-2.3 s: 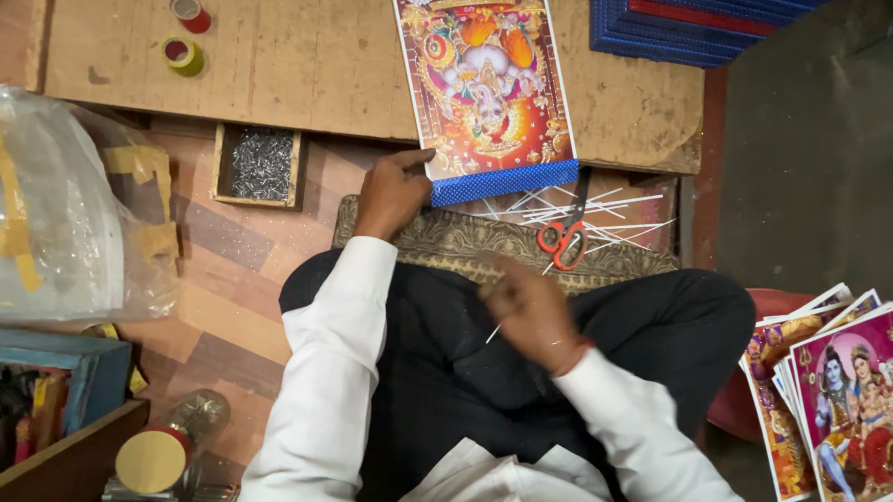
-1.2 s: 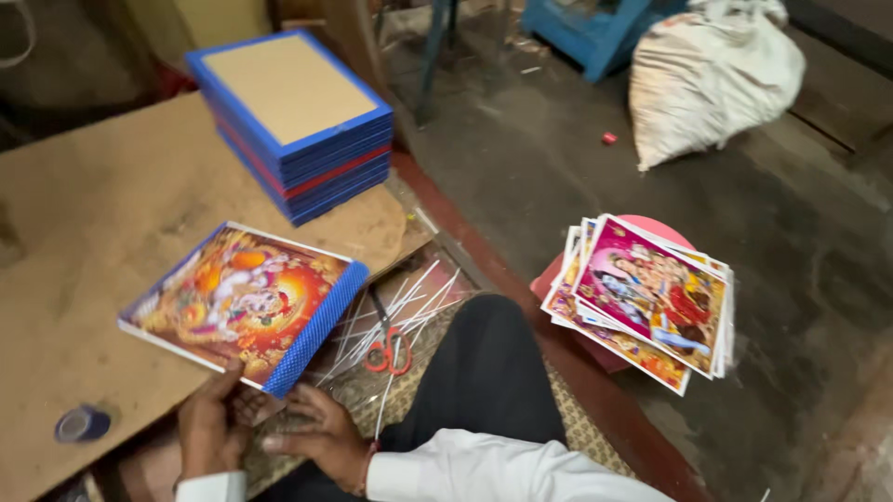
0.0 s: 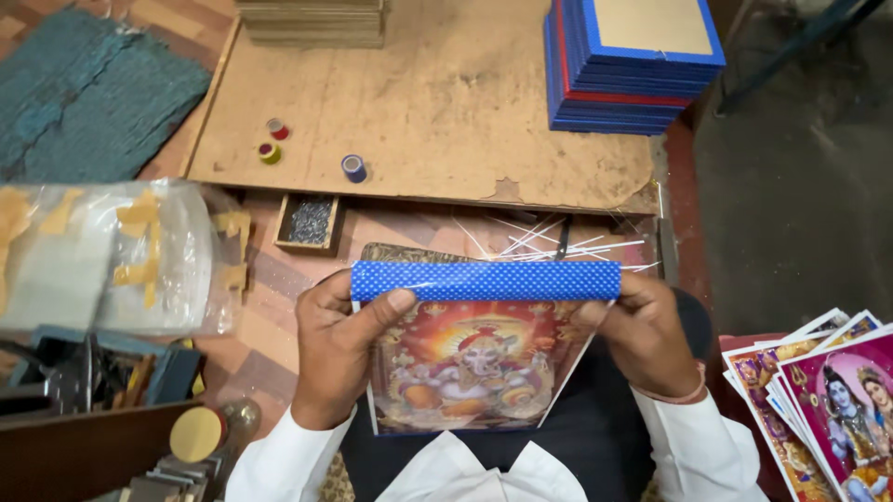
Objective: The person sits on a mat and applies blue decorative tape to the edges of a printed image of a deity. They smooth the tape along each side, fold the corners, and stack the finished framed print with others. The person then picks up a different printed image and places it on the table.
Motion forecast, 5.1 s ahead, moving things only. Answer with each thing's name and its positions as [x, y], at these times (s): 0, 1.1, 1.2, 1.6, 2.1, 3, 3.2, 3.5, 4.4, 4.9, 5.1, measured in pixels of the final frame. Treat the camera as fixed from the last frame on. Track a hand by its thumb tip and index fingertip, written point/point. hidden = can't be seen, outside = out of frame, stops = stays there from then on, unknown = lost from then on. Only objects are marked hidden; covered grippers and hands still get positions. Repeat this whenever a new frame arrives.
Ganesha print with blue taped edges: [474, 356] [477, 409] [449, 409] [430, 385] [448, 373] [531, 421] [554, 415] [580, 390] hidden hidden hidden
clear cutting strip: hidden hidden hidden hidden hidden [646, 386] [712, 383] [751, 361] [763, 311] [790, 192] hidden
left hand: [406, 297]/[409, 284] [365, 397]/[365, 384] [335, 390]/[333, 372] [320, 358]/[324, 352] [348, 350]/[358, 352] [521, 339]/[510, 351] [559, 311]/[547, 327] [595, 281]/[572, 302] unknown
right hand: [587, 309]/[572, 295] [613, 383]/[597, 380] [586, 383]/[569, 383] [597, 217]/[586, 217] [577, 166]/[584, 163] [718, 389]/[719, 350] [769, 395]/[788, 352] [791, 375]/[827, 345] [787, 195]/[829, 162] unknown

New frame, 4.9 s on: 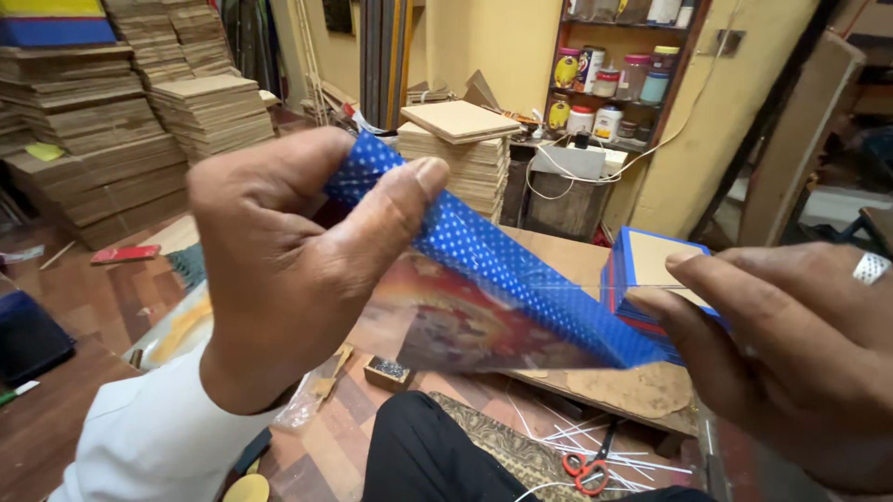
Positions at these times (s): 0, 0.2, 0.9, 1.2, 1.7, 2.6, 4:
Ganesha print with blue taped edges: [467, 300] [472, 306] [469, 325] [477, 328] [464, 319] [486, 353] [547, 320]
clear cutting strip: [607, 287] [615, 287] [600, 307] [591, 316] [626, 328] [603, 366] hidden
left hand: [423, 164]/[405, 206] [440, 174]/[415, 224] [467, 204]/[430, 245] [475, 213]/[440, 253] [461, 213]/[445, 236] [500, 248]/[473, 275] [508, 277]/[508, 287]
right hand: [661, 309]/[695, 262] [649, 302]/[682, 253] [639, 325]/[675, 286] [631, 335]/[666, 308] [688, 342]/[716, 314] [660, 389]/[677, 340] [613, 287]/[610, 279]

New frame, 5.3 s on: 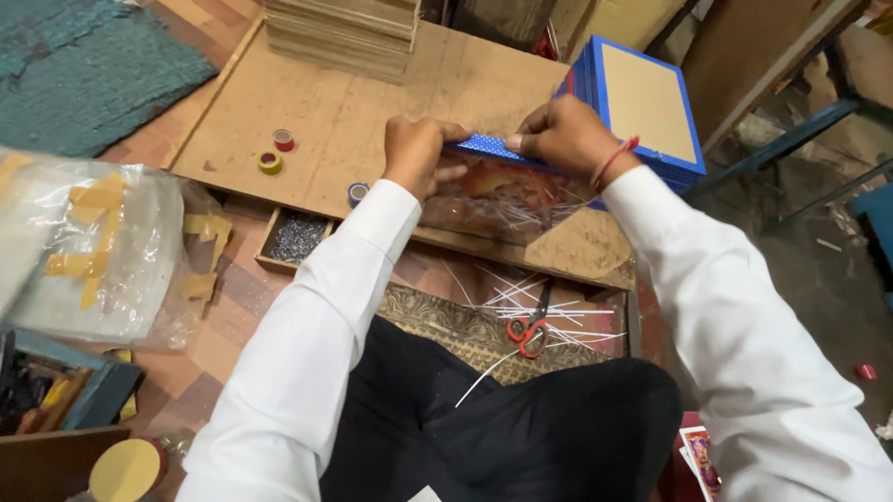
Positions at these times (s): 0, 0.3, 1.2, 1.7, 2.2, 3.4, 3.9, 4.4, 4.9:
Ganesha print with blue taped edges: [495, 188] [477, 191] [508, 196] [520, 202] [511, 203] [523, 193] [518, 203] [509, 192] [522, 190]
left hand: [460, 130]/[460, 129] [462, 128]/[465, 128] [485, 165]/[485, 124] [558, 185]/[534, 155] [553, 171]/[535, 160] [517, 166]/[521, 157] [505, 172]/[513, 160] [470, 150]/[463, 140] [508, 151]/[505, 132]
right hand: [516, 136]/[522, 123] [501, 167]/[489, 144] [558, 164]/[595, 130] [599, 176]/[594, 185] [594, 176]/[591, 184] [545, 176]/[550, 158] [535, 178]/[534, 159] [586, 176]/[587, 171] [598, 163]/[604, 154]

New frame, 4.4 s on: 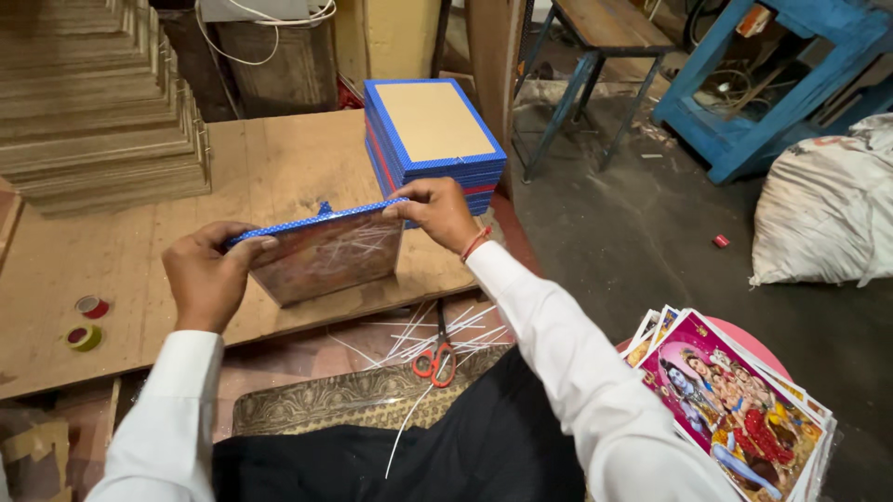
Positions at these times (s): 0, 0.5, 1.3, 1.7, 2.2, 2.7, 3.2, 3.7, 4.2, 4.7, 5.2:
Ganesha print with blue taped edges: [328, 255] [334, 250] [310, 250] [326, 251] [331, 251] [319, 262] [320, 262] [319, 264] [325, 264] [335, 255] [337, 252]
left hand: [266, 237]/[256, 231] [298, 225]/[286, 209] [324, 215]/[317, 195] [329, 224]/[324, 194] [316, 227]/[318, 194] [323, 203]/[320, 208] [333, 205]/[331, 213] [335, 211]/[333, 216] [323, 207]/[317, 207] [328, 227]/[324, 212] [323, 219]/[320, 207]
right hand: [391, 209]/[391, 203] [390, 195]/[394, 184] [327, 274]/[334, 273] [309, 300]/[319, 285] [309, 285]/[316, 283] [344, 226]/[343, 193] [344, 229]/[345, 203] [347, 232]/[346, 214] [343, 236]/[338, 218] [346, 219]/[339, 207] [361, 208]/[356, 197]

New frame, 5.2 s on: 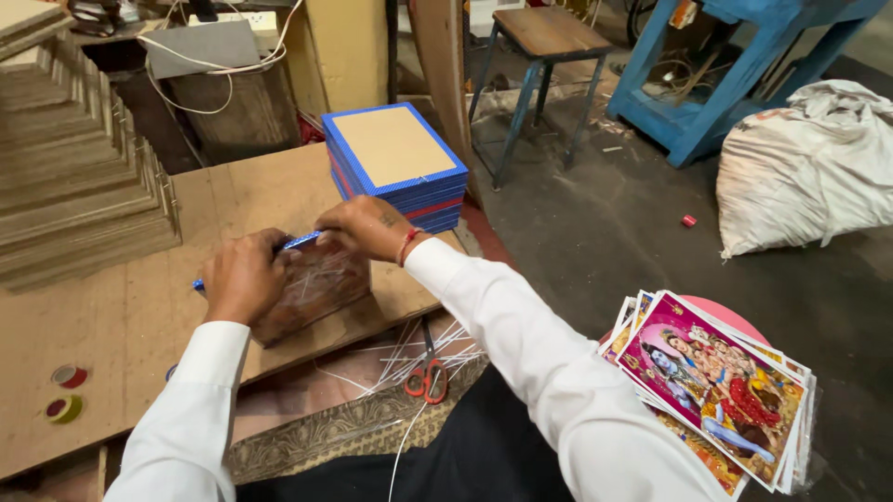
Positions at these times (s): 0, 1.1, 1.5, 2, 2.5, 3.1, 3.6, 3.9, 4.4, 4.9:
Ganesha print with blue taped edges: [310, 283] [310, 310] [300, 328] [298, 328] stops
blue dotted tape roll: [172, 372] [172, 372] [172, 372] [172, 372] [188, 376] [331, 414] [334, 414] [334, 410] [235, 447] [241, 451]
left hand: [292, 253]/[288, 242] [301, 382]/[304, 381] [261, 380]/[265, 380] [252, 402]/[255, 420] [221, 384]/[203, 375] [347, 429]/[343, 418] [358, 429]/[350, 421] [361, 419]/[346, 419] [274, 449]/[235, 480] [262, 450]/[254, 451]
right hand: [329, 238]/[322, 227] [378, 241]/[377, 247] [401, 307]/[398, 316] [400, 314]/[402, 331] [379, 407]/[375, 406] [368, 405]/[357, 399] [368, 403]/[366, 402] [369, 395]/[371, 395] [415, 346]/[419, 348] [417, 344]/[422, 348]

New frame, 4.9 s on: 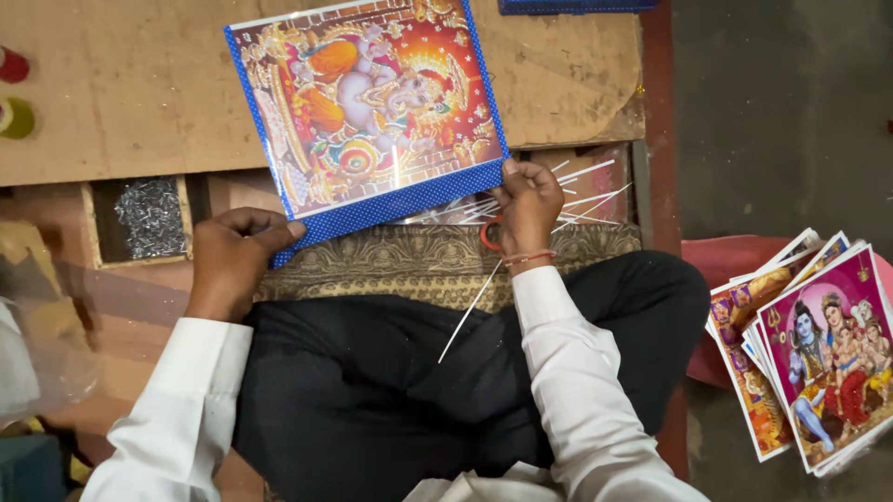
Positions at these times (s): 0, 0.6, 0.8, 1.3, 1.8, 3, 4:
blue dotted tape roll: [279, 255] [280, 254] [281, 254] [280, 259] [271, 240] [268, 245] [281, 234]
left hand: [297, 232]/[287, 227] [299, 229]/[287, 226] [298, 229]/[286, 226] [302, 235]/[288, 226] [305, 221]/[293, 218] [299, 216]/[293, 210] [294, 197]/[297, 195]
right hand: [509, 162]/[513, 169] [512, 160]/[515, 167] [512, 160]/[515, 167] [514, 157]/[517, 165] [515, 153]/[517, 147] [518, 149]/[511, 150] [330, 208]/[338, 212]

